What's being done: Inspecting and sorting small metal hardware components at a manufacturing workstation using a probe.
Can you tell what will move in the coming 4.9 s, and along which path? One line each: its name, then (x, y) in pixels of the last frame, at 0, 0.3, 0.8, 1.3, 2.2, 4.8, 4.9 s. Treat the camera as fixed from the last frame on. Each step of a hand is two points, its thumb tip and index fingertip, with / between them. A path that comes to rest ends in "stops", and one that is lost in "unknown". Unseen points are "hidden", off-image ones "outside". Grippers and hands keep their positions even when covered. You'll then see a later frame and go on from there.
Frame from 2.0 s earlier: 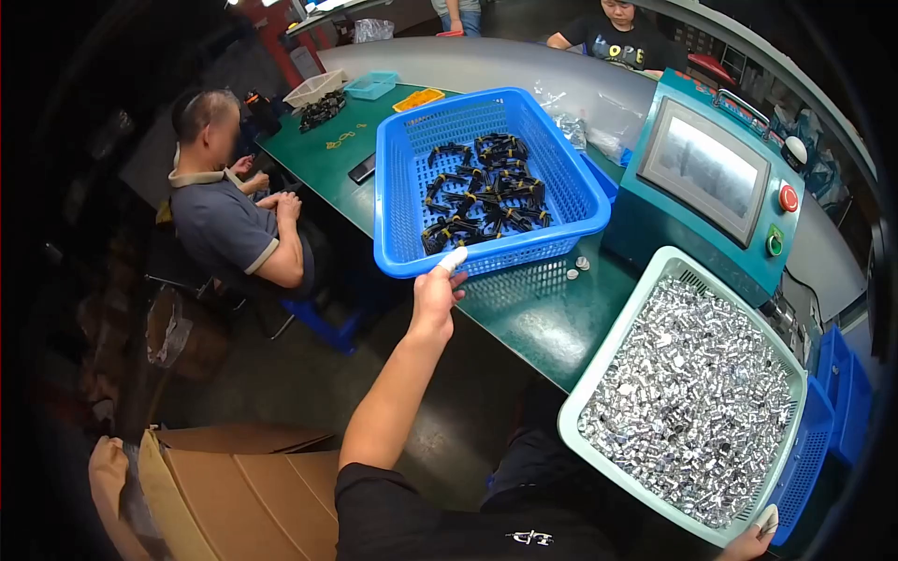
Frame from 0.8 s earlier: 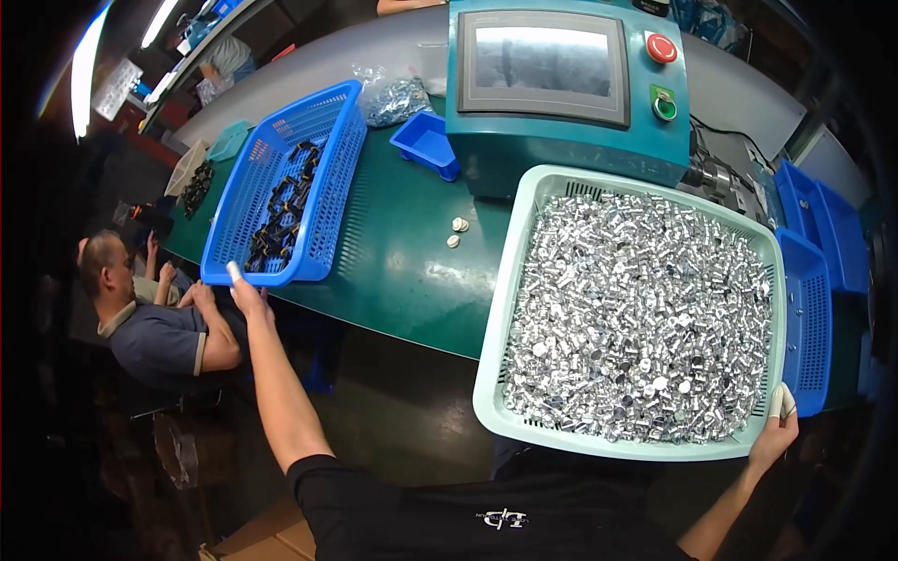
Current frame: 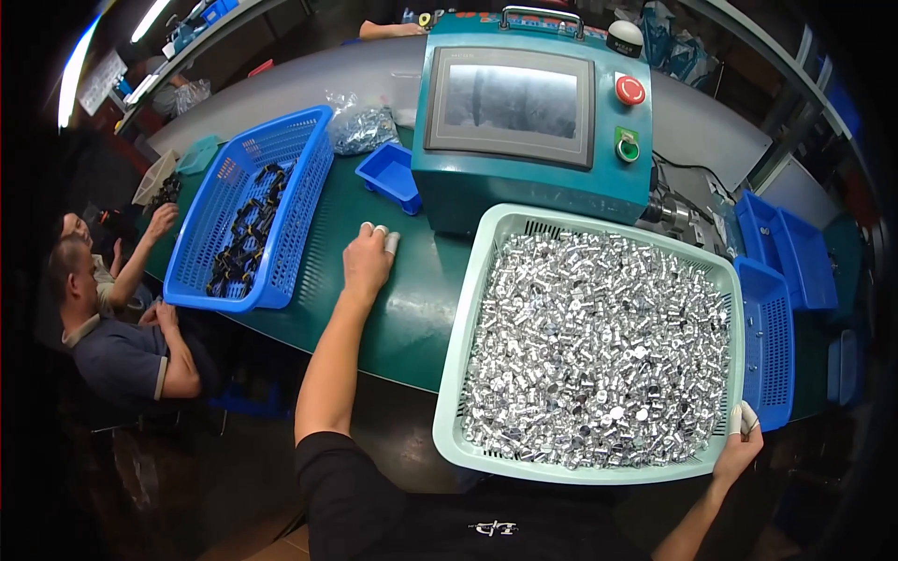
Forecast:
pale green basket of metal parts: (596, 348) (594, 348) (598, 347) (592, 362) (604, 348) (609, 361) (609, 361)
bunch of rolled white finger cots: (377, 234) (345, 212) (384, 222) (384, 222) hidden hidden hidden
left hand: (395, 236)/(387, 236) (361, 208)/(351, 206) (469, 337)/(477, 341) (446, 350)/(456, 347) (530, 360)/(507, 341) (669, 349)/(671, 336) (673, 350)/(675, 338)
right hand: (739, 411)/(740, 403) (734, 410)/(737, 403) (745, 398)/(742, 390) (742, 395)/(733, 385) (703, 398)/(694, 374) (745, 352)/(747, 337) (732, 356)/(734, 343)

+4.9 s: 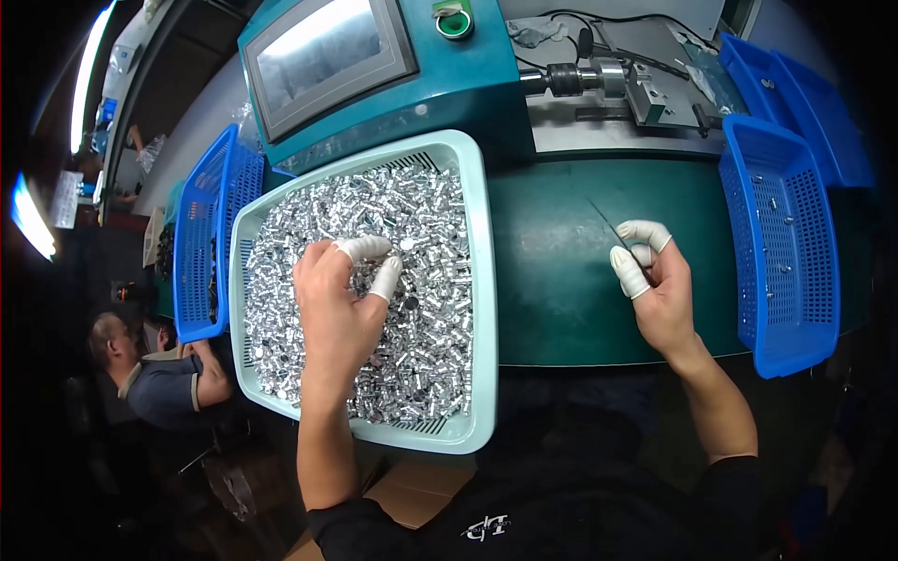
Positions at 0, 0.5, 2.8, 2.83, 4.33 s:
thin metal probe: (617, 236) (637, 256) (615, 314) (615, 314) (631, 290)
small silver metal part: (394, 252) (603, 331) (606, 320) (606, 320) (626, 318)
left hand: (391, 268)/(379, 252) (600, 343)/(604, 316) (598, 337)/(594, 317) (599, 336)/(595, 317) (615, 324)/(620, 314)
right hand: (615, 259)/(620, 234) (647, 268)/(639, 271) (613, 326)/(613, 309) (613, 326)/(614, 310) (634, 313)/(627, 310)

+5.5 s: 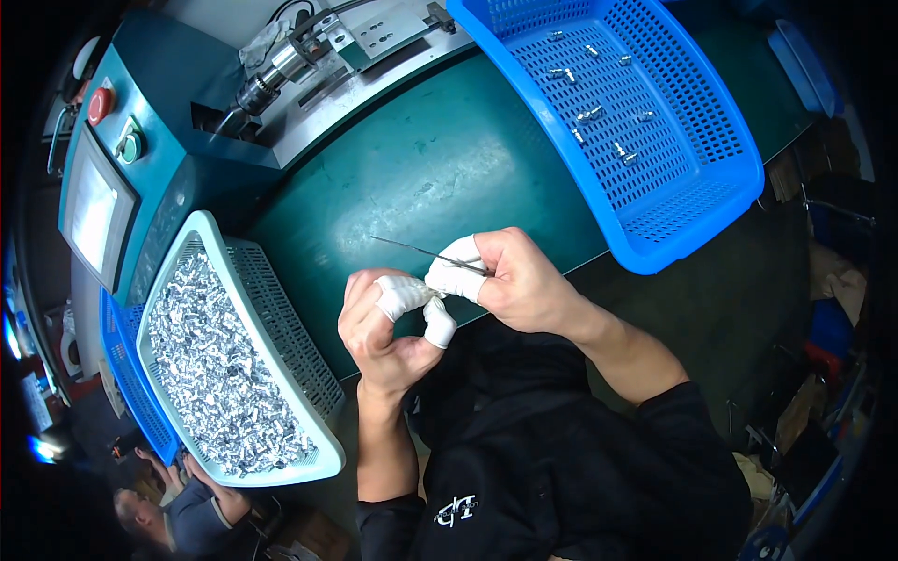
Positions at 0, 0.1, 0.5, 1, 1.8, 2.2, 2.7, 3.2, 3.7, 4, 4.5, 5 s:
thin metal probe: (432, 254) (438, 252) (446, 253) (450, 238) (473, 212) (488, 202) (502, 193) (513, 186) (502, 199) (521, 197) (515, 200) (490, 212)
small silver metal part: (436, 292) (442, 292) (444, 295) (439, 279) (454, 262) (479, 233) (505, 196) hidden hidden hidden hidden hidden
small solid blue bin: hidden hidden hidden hidden hidden (141, 291) (141, 291) (141, 291) (141, 291) (165, 257) (166, 257) (137, 271)
left hand: (432, 301)/(421, 295) (436, 300)/(426, 294) (444, 304)/(435, 300) (429, 308)/(429, 305) (420, 302)/(414, 303) (472, 278)/(467, 279) (484, 298)/(475, 298) (371, 505)/(368, 505) (129, 293)/(124, 288) (158, 263)/(155, 257) (158, 261)/(153, 258) (123, 299)/(123, 297)
right hand: (437, 281)/(431, 281) (444, 279)/(435, 279) (451, 284)/(442, 283) (454, 267)/(439, 270) (469, 250)/(447, 255) (494, 232)/(491, 220) (509, 196)/(508, 189) (493, 188)/(497, 178) (491, 201)/(497, 191) (505, 200)/(509, 192) (500, 201)/(506, 192) (476, 213)/(487, 203)

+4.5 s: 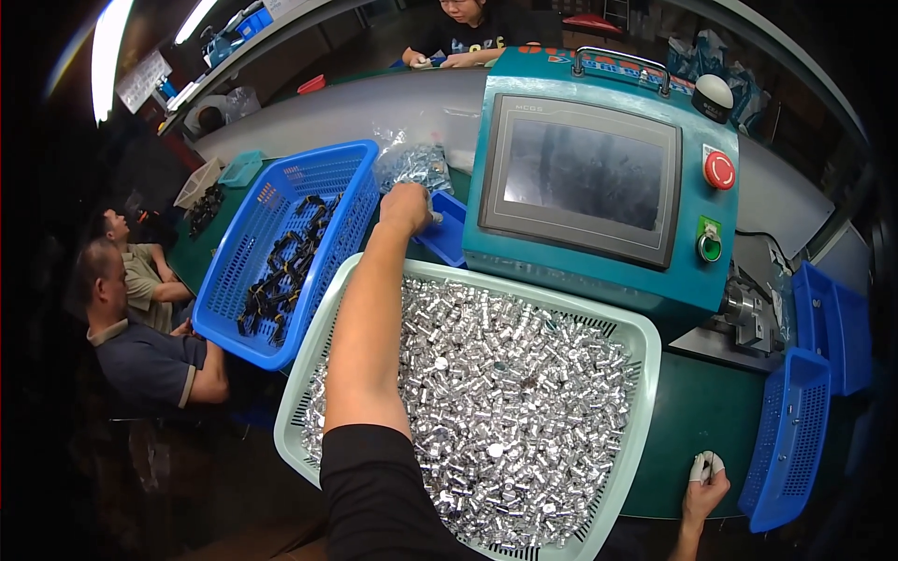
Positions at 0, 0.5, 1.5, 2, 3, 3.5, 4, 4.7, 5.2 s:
thin metal probe: (707, 463) (699, 462) (726, 489) (714, 483) (691, 480) (705, 397) (696, 420) (723, 471) (721, 458)
small silver metal part: hidden hidden (714, 492) (700, 492) (679, 489) (652, 461) (674, 464) (699, 444) (700, 429)
small solid blue bin: (445, 227) (410, 196) (721, 434) (679, 390) (708, 404) stops
left hand: (429, 216)/(424, 207) (362, 188)/(358, 185) (689, 429)/(676, 419) (646, 393)/(628, 382) (672, 494)/(683, 481) (657, 470)/(658, 446) (670, 477)/(670, 450) (693, 452)/(701, 425) (696, 442)/(703, 415)
right hand: (701, 458)/(705, 455) (694, 458)/(700, 456) (714, 495)/(720, 486) (704, 495)/(702, 487) (683, 493)/(682, 489) (699, 411)/(707, 399) (690, 439)/(698, 427) (726, 479)/(734, 474) (724, 468)/(731, 466)

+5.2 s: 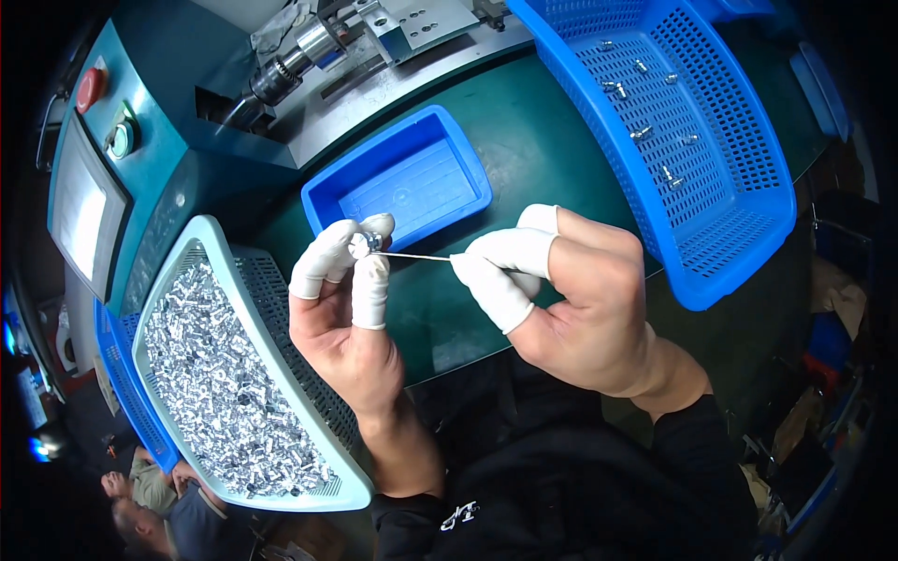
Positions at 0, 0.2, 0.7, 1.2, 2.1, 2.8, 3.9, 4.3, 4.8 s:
thin metal probe: (442, 259) (436, 256) (429, 240) (426, 216) (414, 182) (415, 134) (418, 162) (442, 149) (447, 145)
small silver metal part: (365, 244) (356, 239) (353, 224) (368, 208) (393, 193) (359, 191) (363, 194) (368, 193) (379, 193)
left hand: (378, 263)/(345, 225) (364, 259)/(332, 213) (362, 247)/(332, 205) (373, 225)/(358, 193) (396, 202)/(387, 181) (364, 204)/(349, 186) (368, 210)/(353, 185) (379, 207)/(361, 189) (381, 206)/(370, 185)
right hand: (480, 263)/(485, 256) (475, 259)/(481, 249) (474, 251)/(479, 237) (470, 236)/(479, 227) (453, 142)/(469, 145) (437, 100)/(413, 103) (451, 122)/(422, 140) (455, 136)/(435, 133) (443, 126)/(420, 127)

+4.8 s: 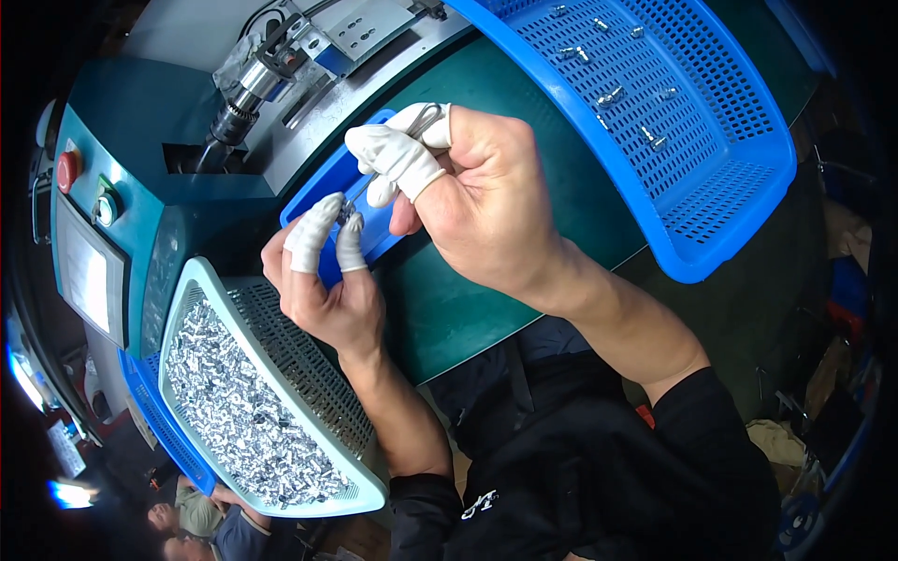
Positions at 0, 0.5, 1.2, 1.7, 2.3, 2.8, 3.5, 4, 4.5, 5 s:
thin metal probe: (386, 157) (419, 152) (391, 179) (411, 166) (422, 163) (434, 158) (427, 199) (407, 222) (359, 231) (364, 240)
left hand: (352, 221)/(333, 205) (347, 222)/(323, 206) (343, 231)/(321, 210) (364, 218)/(345, 202) (365, 223)/(342, 207) (353, 216)/(332, 203) (386, 215)/(344, 207) (385, 219)/(346, 214) (377, 214)/(339, 209) (372, 217)/(331, 216)
right hand: (376, 140)/(356, 145) (414, 114)/(409, 119) (380, 157)/(371, 159) (409, 124)/(402, 142) (451, 114)/(428, 140) (464, 110)/(440, 132) (450, 182)/(432, 173) (423, 215)/(421, 198) (378, 271)/(375, 245) (401, 263)/(386, 235)

